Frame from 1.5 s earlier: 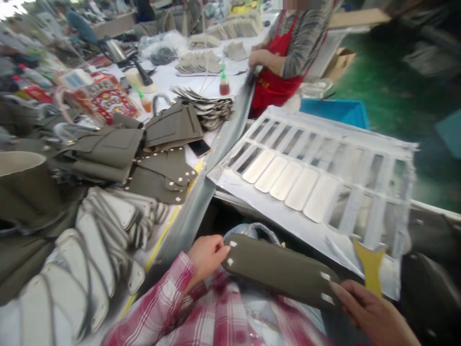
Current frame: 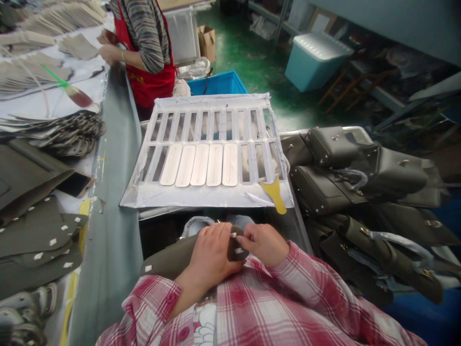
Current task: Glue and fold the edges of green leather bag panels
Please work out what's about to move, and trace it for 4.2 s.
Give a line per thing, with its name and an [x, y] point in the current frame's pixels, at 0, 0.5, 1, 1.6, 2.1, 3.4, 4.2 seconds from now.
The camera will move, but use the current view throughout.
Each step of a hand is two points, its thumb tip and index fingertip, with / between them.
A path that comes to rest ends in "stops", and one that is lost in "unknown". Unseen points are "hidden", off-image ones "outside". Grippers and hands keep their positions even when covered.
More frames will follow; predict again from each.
green oblong leather panel with white tabs: [189, 256] [192, 251] [193, 255] [194, 253] [190, 262] [188, 260] [180, 262]
left hand: [239, 255]/[234, 229] [239, 261]/[232, 223] [239, 259]/[234, 229] [238, 257]/[230, 229] [235, 263]/[233, 251] [235, 265]/[241, 253] [128, 287]/[126, 290]
right hand: [239, 237]/[250, 245] [237, 236]/[247, 232] [241, 240]/[249, 235] [242, 240]/[251, 236] [241, 243]/[250, 239] [242, 241]/[243, 231] [181, 274]/[171, 240]

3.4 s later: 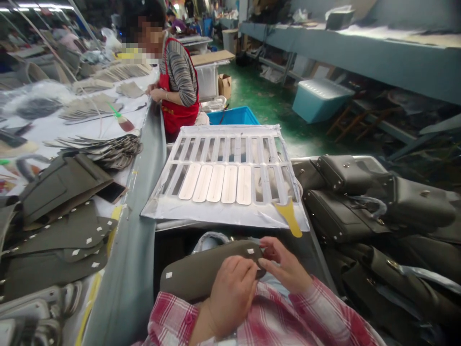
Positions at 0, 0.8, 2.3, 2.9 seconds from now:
green oblong leather panel with white tabs: [209, 270] [203, 270] [197, 284] [203, 278]
left hand: [255, 280]/[260, 269] [152, 290]/[149, 294] [162, 295]/[162, 267] [153, 298]/[159, 267]
right hand: [261, 256]/[261, 247] [203, 283]/[196, 247] [217, 300]/[214, 257] [172, 310]/[167, 267]

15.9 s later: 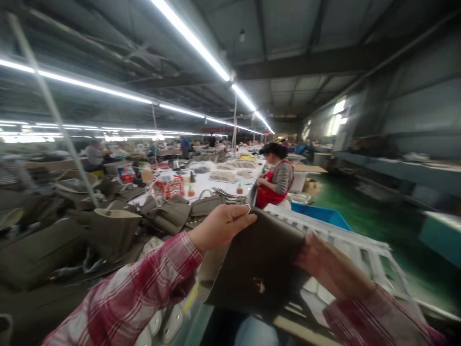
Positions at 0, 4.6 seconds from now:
green leather bag body with beige lining: [256, 264] [300, 322]
left hand: [255, 216]/[236, 226] [252, 297]/[250, 309]
right hand: [319, 229]/[294, 238] [346, 328]/[337, 328]

